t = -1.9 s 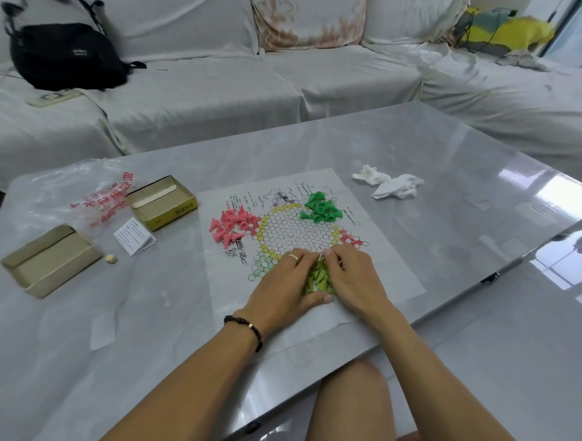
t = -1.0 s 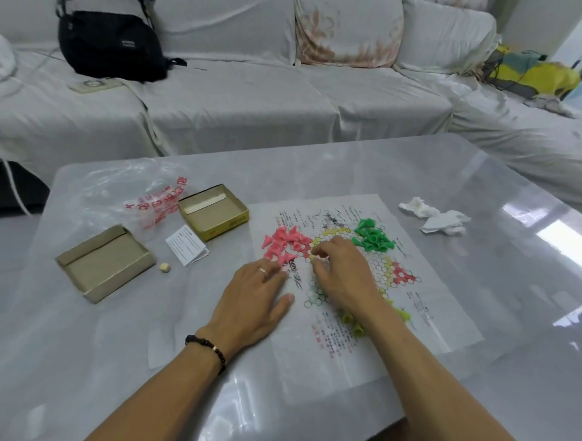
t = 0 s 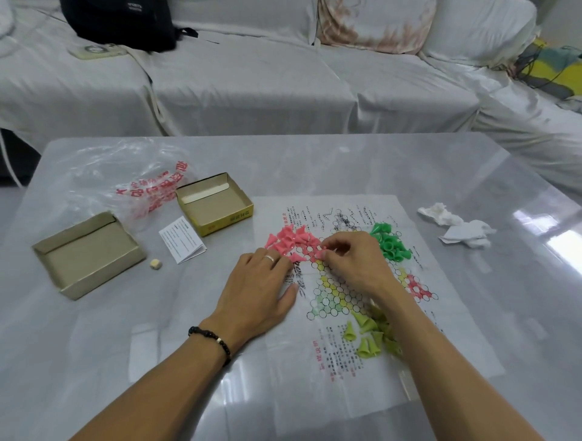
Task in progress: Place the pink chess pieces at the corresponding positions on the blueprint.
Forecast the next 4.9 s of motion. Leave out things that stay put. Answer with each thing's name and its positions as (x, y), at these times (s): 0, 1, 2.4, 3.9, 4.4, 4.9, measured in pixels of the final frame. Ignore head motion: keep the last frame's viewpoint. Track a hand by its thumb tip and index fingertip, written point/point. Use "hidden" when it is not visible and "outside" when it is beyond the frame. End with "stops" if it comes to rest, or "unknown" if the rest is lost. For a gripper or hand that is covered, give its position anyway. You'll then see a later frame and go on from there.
pink cone piece: (319, 256) hidden hidden (312, 267) stops
pink cone piece: hidden hidden (278, 268) (313, 258) stops
left hand: (295, 284)/(286, 272) (286, 284)/(274, 276) (274, 290)/(273, 276) (284, 287)/(275, 273) stops
right hand: (318, 251)/(318, 248) (291, 255)/(296, 254) (287, 264)/(282, 263) (330, 235)/(313, 222) (324, 243)/(307, 227) (328, 220)/(319, 217)

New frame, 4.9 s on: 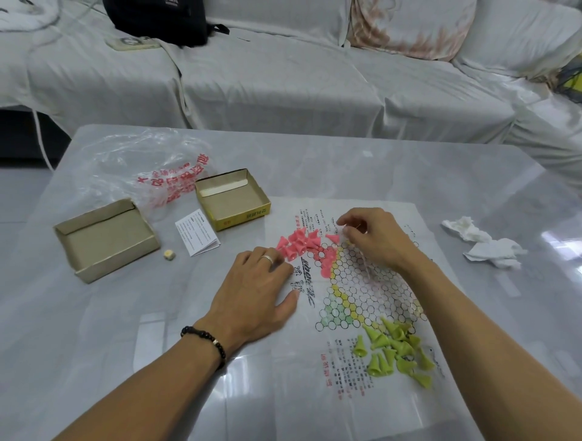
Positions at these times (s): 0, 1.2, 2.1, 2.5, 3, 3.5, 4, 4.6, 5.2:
pink cone piece: hidden hidden (325, 225) (353, 247) (343, 244) hidden hidden (344, 243) (344, 243)
pink cone piece: hidden hidden hidden hidden hidden hidden (322, 219) (356, 253) (343, 252)
right hand: (346, 225)/(337, 221) (336, 241)/(334, 239) (334, 215)/(325, 211) (363, 237)/(351, 232) (345, 238)/(342, 231) (322, 232)/(312, 219) (319, 221)/(311, 211) (358, 247)/(356, 236) (348, 246)/(346, 237)

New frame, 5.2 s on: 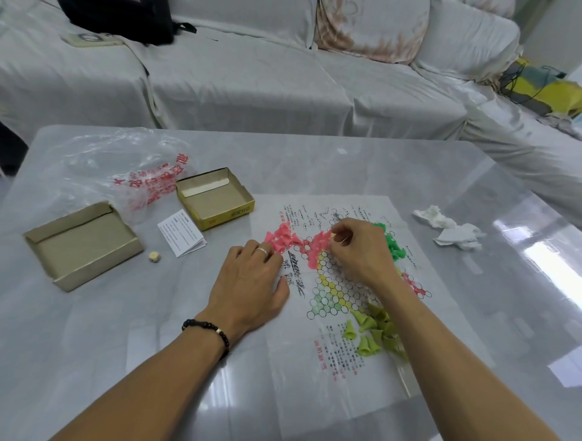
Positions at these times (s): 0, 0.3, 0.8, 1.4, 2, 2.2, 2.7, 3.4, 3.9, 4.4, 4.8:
pink cone piece: hidden hidden (313, 220) (333, 254) (329, 249) (325, 252) hidden hidden hidden hidden hidden
pink cone piece: hidden hidden hidden hidden hidden hidden (283, 235) (337, 239) (326, 256) (323, 259) hidden
left hand: (282, 276)/(272, 271) (282, 278)/(271, 273) (280, 277)/(270, 275) (283, 288)/(274, 271) (283, 300)/(280, 262) (284, 300)/(279, 263) (278, 301)/(275, 270) (277, 299)/(273, 267) (278, 300)/(273, 267) (277, 300)/(272, 267) (273, 304)/(267, 272)
right hand: (332, 238)/(330, 230) (299, 232)/(295, 218) (311, 219)/(307, 213) (341, 251)/(333, 250) (330, 252)/(325, 244) (336, 253)/(331, 244) (278, 235)/(277, 230) (337, 235)/(333, 226) (329, 260)/(321, 245) (326, 260)/(324, 244) (281, 248)/(279, 237)

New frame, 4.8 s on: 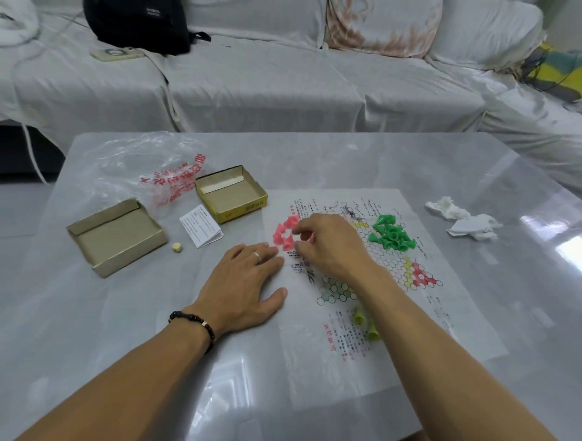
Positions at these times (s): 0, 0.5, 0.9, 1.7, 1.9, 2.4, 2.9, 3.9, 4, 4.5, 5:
pink cone piece: hidden (287, 239) (339, 244) (329, 260) stops
pink cone piece: hidden hidden (286, 239) (286, 239) (286, 239) (286, 239) (320, 233) hidden hidden hidden hidden
pink cone piece: hidden hidden (273, 241) (273, 241) (273, 241) (273, 241) (273, 241) (273, 239) (272, 241) (321, 222) (314, 237)
left hand: (285, 289)/(280, 261) (283, 290)/(279, 263) (283, 289)/(279, 263) (282, 291)/(277, 264) (283, 293)/(277, 263) (285, 290)/(278, 262) (291, 293)/(279, 259) (285, 290)/(270, 265) (284, 290)/(269, 266) (293, 285)/(284, 254) (297, 278)/(287, 253)
right hand: (292, 237)/(290, 228) (289, 239)/(286, 236) (339, 242)/(336, 243) (328, 258)/(328, 253) (333, 245)/(328, 241) (286, 235)/(280, 232) (329, 224)/(319, 220) (273, 233)/(268, 229) (271, 235)/(267, 236) (329, 213)/(319, 210) (321, 230)/(313, 233)

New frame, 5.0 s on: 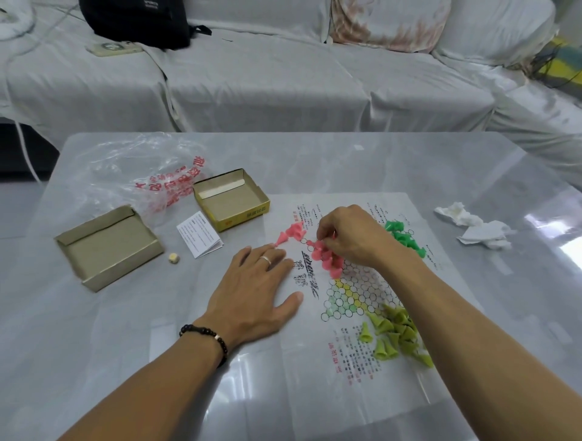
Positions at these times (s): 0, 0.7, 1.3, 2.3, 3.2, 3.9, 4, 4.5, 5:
pink cone piece: (282, 238) (278, 237) (328, 229) hidden hidden hidden hidden hidden hidden
pink cone piece: hidden hidden (298, 235) (298, 235) (313, 214) (311, 246) stops
pink cone piece: hidden hidden (298, 227) (298, 227) (298, 227) (298, 227) (298, 227) (298, 227) (309, 210)
right hand: (326, 239)/(319, 242) (275, 231)/(272, 230) (328, 222)/(324, 221) (330, 218)/(315, 211) (319, 215)/(316, 214) (316, 239)/(313, 247) (314, 243)/(312, 250) (318, 212)/(301, 207) (316, 209)/(309, 208)

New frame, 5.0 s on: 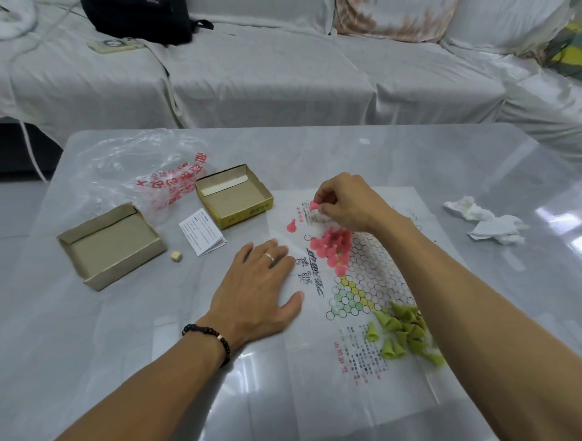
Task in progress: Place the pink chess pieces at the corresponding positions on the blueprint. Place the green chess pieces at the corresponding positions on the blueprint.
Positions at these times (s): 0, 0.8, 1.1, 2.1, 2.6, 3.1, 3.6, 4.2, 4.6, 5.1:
pink cone piece: (314, 206) (319, 235) (319, 236) hidden hidden hidden hidden hidden hidden hidden
pink cone piece: (292, 226) (292, 226) (292, 226) (310, 234) stops
green cone piece: hidden hidden hidden hidden hidden (389, 244) (389, 244) (404, 236) (413, 248) (403, 249)
left hand: (300, 293)/(289, 264) (303, 290)/(293, 254) (302, 291)/(292, 256) (302, 290)/(293, 254) (306, 293)/(293, 254) (342, 334)/(332, 299) (380, 311)/(366, 291) (367, 316)/(353, 295) (373, 320)/(352, 298) (373, 322)/(350, 304)
right hand: (321, 204)/(314, 204) (325, 233)/(320, 237) (314, 214)/(306, 202) (318, 228)/(311, 232) (319, 206)/(314, 200) (391, 288)/(386, 294) (405, 245)/(402, 233) (403, 236)/(398, 230) (424, 240)/(415, 242) (412, 246)/(403, 248)

